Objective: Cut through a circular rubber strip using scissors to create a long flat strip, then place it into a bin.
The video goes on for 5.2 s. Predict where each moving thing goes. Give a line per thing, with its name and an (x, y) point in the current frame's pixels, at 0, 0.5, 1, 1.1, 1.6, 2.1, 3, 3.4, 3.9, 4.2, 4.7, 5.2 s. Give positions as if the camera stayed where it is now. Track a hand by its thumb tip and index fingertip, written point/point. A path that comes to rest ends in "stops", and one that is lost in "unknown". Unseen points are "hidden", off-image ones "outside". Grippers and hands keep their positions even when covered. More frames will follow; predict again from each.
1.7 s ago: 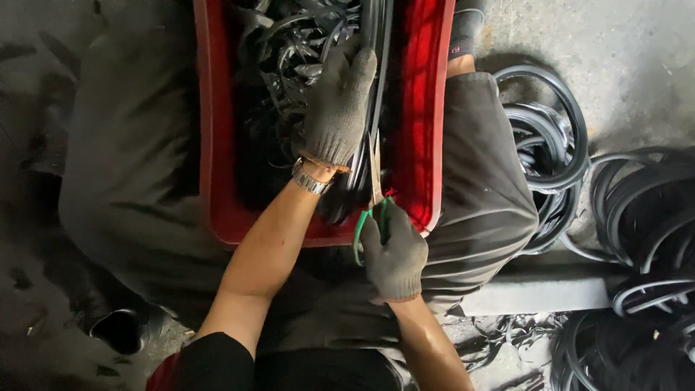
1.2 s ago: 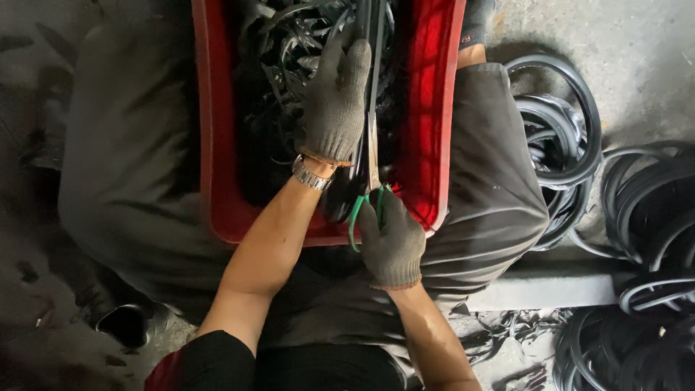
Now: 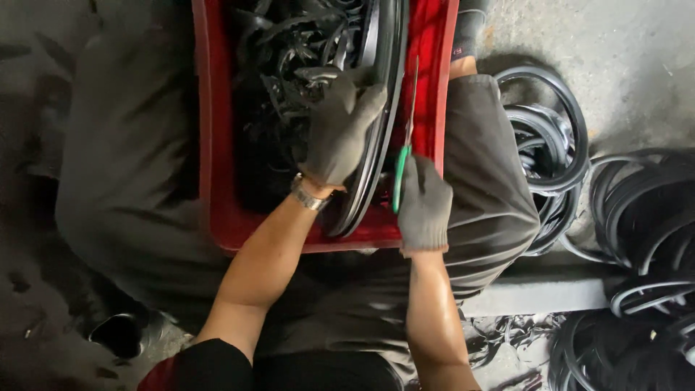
black rubber ring: (387, 103) (387, 103) (407, 76) (399, 73) (394, 73) (390, 69) (389, 67) (391, 66) (395, 63) (401, 84) (400, 96) (407, 74)
green-handled scissors: (409, 133) (401, 163) (405, 179) (395, 179) (383, 178) (382, 169) (392, 129) (398, 118) (410, 93) (417, 119) (413, 189) (400, 185)
left hand: (378, 88)/(377, 72) outside/(421, 19) (404, 52)/(406, 69) (391, 58)/(389, 57) (386, 60)/(377, 14) (379, 57)/(369, 12) (381, 64)/(370, 19) (380, 65)/(370, 22) (381, 70)/(369, 28) (387, 90)/(388, 73) (405, 48)/(407, 55) (398, 69)/(402, 69)
right hand: (410, 160)/(410, 156) (403, 189)/(402, 181) (398, 207)/(403, 189) (389, 206)/(400, 186) (368, 201)/(388, 193) (367, 192)/(386, 184) (378, 152)/(392, 157) (386, 141)/(398, 144) (401, 117)/(411, 117) (417, 147)/(419, 141) (411, 217)/(402, 203) (395, 214)/(395, 194)

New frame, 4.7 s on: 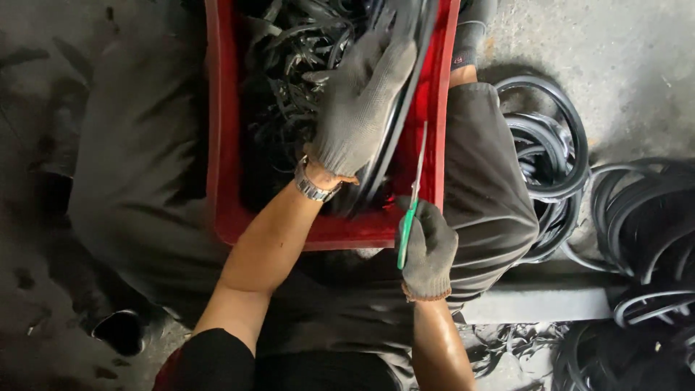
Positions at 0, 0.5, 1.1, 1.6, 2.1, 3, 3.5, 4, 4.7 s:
black rubber ring: (402, 98) (408, 77) (392, 75) (385, 73) (397, 71) (371, 81) (364, 77) (363, 83) (363, 89)
green-handled scissors: (415, 190) (402, 186) (384, 169) (383, 154) (409, 111) (379, 188) (367, 176) (375, 144) (384, 112)
left hand: (406, 51)/(408, 58) (399, 71)/(403, 71) (377, 74)/(369, 35) (372, 74)/(360, 32) (392, 93)/(388, 57) (361, 85)/(355, 41) (350, 88)/(346, 49) (353, 91)/(344, 53) (353, 87)/(352, 57)
right hand: (413, 218)/(404, 204) (397, 215)/(397, 195) (371, 191)/(391, 178) (372, 179)/(386, 174) (400, 135)/(408, 137) (376, 214)/(382, 198) (359, 201)/(375, 191) (370, 170)/(378, 173) (381, 138)/(390, 132)

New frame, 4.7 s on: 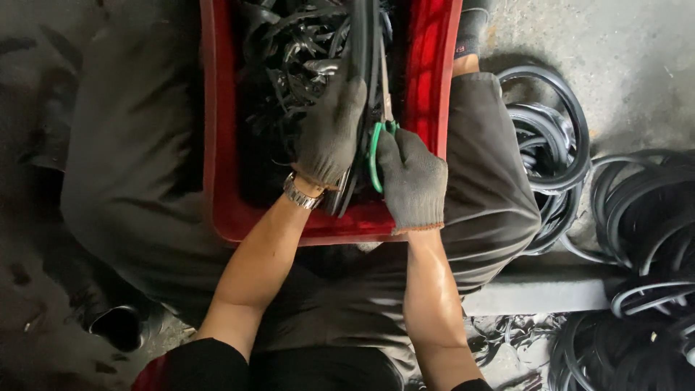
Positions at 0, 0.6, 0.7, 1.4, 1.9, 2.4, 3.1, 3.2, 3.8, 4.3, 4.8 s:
black rubber ring: (367, 85) (382, 99) (393, 100) (393, 67) (389, 66) (406, 62) (392, 66) (387, 69) (336, 56) (360, 81) (475, 55)
green-handled scissors: (388, 109) (398, 162) (406, 166) (387, 173) (385, 162) (415, 112) (394, 161) (407, 137) (396, 119) (461, 109) (612, 162)
left hand: (357, 82)/(356, 51) outside/(395, 34) (420, 5)/(427, 26) (386, 64)/(372, 17) (376, 65)/(362, 20) (393, 87)/(383, 46) (379, 77)/(375, 34) (370, 76)/(375, 47) (295, 44)/outside (240, 157)/(194, 37) (299, 53)/(284, 36)
right hand: (384, 135)/(393, 129) (398, 189)/(401, 178) (404, 193)/(404, 182) (381, 199)/(400, 181) (372, 189)/(393, 175) (408, 135)/(415, 138) (388, 185)/(398, 174) (398, 163)/(405, 155) (381, 139)/(392, 147) (429, 105)/(425, 100) (590, 113)/(583, 115)

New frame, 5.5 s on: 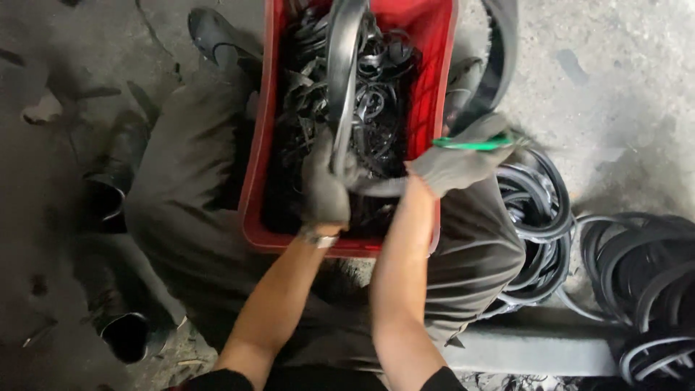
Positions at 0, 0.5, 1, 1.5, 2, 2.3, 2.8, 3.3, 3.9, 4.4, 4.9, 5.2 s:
black rubber ring: (418, 81) (359, 151) (291, 141) (376, 119) (390, 113) (380, 118) (370, 116) (373, 119) stops
green-handled scissors: (510, 141) (503, 186) (479, 143) (490, 147) (416, 217) (415, 219) (385, 214) (381, 206) (383, 205) (386, 204) (381, 194) (378, 196)
left hand: (319, 137)/(343, 149) (273, 127)/(286, 164) (188, 123)/(233, 170) (329, 64)/(383, 91) (366, 59)/(410, 75) (368, 74)/(400, 83) (359, 86)/(382, 98) (361, 80)/(385, 102) (366, 85)/(392, 100) (367, 86)/(395, 101) (373, 103)/(395, 117) (363, 97)/(385, 121)
right hand: (500, 121)/(502, 123) (457, 148)/(435, 149) (478, 137)/(443, 153) (466, 153)/(475, 147) (421, 236)/(429, 225) (403, 247)/(412, 230) (380, 238)/(398, 223) (373, 226)/(389, 217) (373, 226)/(389, 220) (374, 225)/(395, 214) (369, 215)/(390, 206) (367, 215)/(389, 207)

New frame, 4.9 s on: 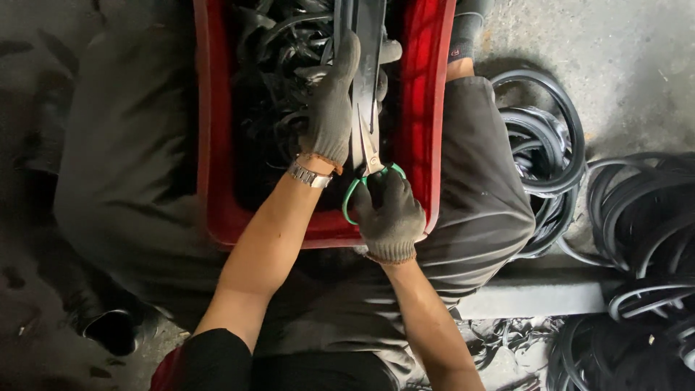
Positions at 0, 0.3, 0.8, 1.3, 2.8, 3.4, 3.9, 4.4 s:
black rubber ring: (365, 74) (363, 72) (374, 70) (378, 65) (373, 73) (372, 66) (376, 78) (379, 72)
green-handled scissors: (372, 160) (369, 163) (376, 151) (389, 128) (384, 151) (389, 129) (386, 184) (376, 167)
left hand: (358, 50)/(385, 66) (345, 43)/(374, 72) (358, 51)/(397, 64) (365, 68)/(389, 69) (358, 62)/(381, 59) (356, 59)/(362, 48) outside (354, 33)/(400, 30)
right hand: (360, 184)/(383, 173) (357, 185)/(382, 175) (361, 176)/(382, 168) (375, 153)/(392, 147) (370, 182)/(391, 186) (378, 159)/(393, 162) (376, 213)/(393, 196) (359, 196)/(391, 181)

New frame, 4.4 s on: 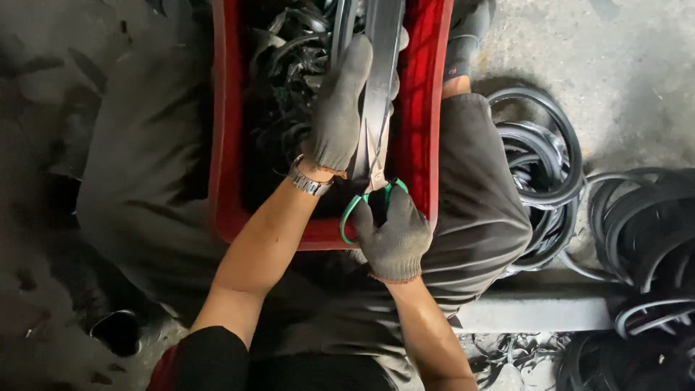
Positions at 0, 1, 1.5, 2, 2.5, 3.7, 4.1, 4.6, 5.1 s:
black rubber ring: (378, 81) (377, 88) (376, 85) (378, 84) (368, 88) stops
green-handled scissors: (377, 174) (379, 178) (379, 168) (389, 153) (370, 184) (372, 177) (370, 182) (372, 156) (377, 172)
left hand: (354, 45)/(399, 43) (360, 85)/(381, 73) (358, 93)/(375, 81) (362, 101)/(373, 87) (352, 82)/(380, 88) (354, 98)/(360, 74) (353, 95)/(353, 69) (349, 83)/(365, 78) (350, 85)/(377, 99)
right hand: (360, 202)/(391, 187) (367, 203)/(390, 189) (364, 193)/(387, 189) (377, 178)/(393, 176) (356, 209)/(379, 200) (361, 201)/(382, 198) (356, 206)/(378, 199) (359, 183)/(377, 188) (368, 195)/(384, 199)

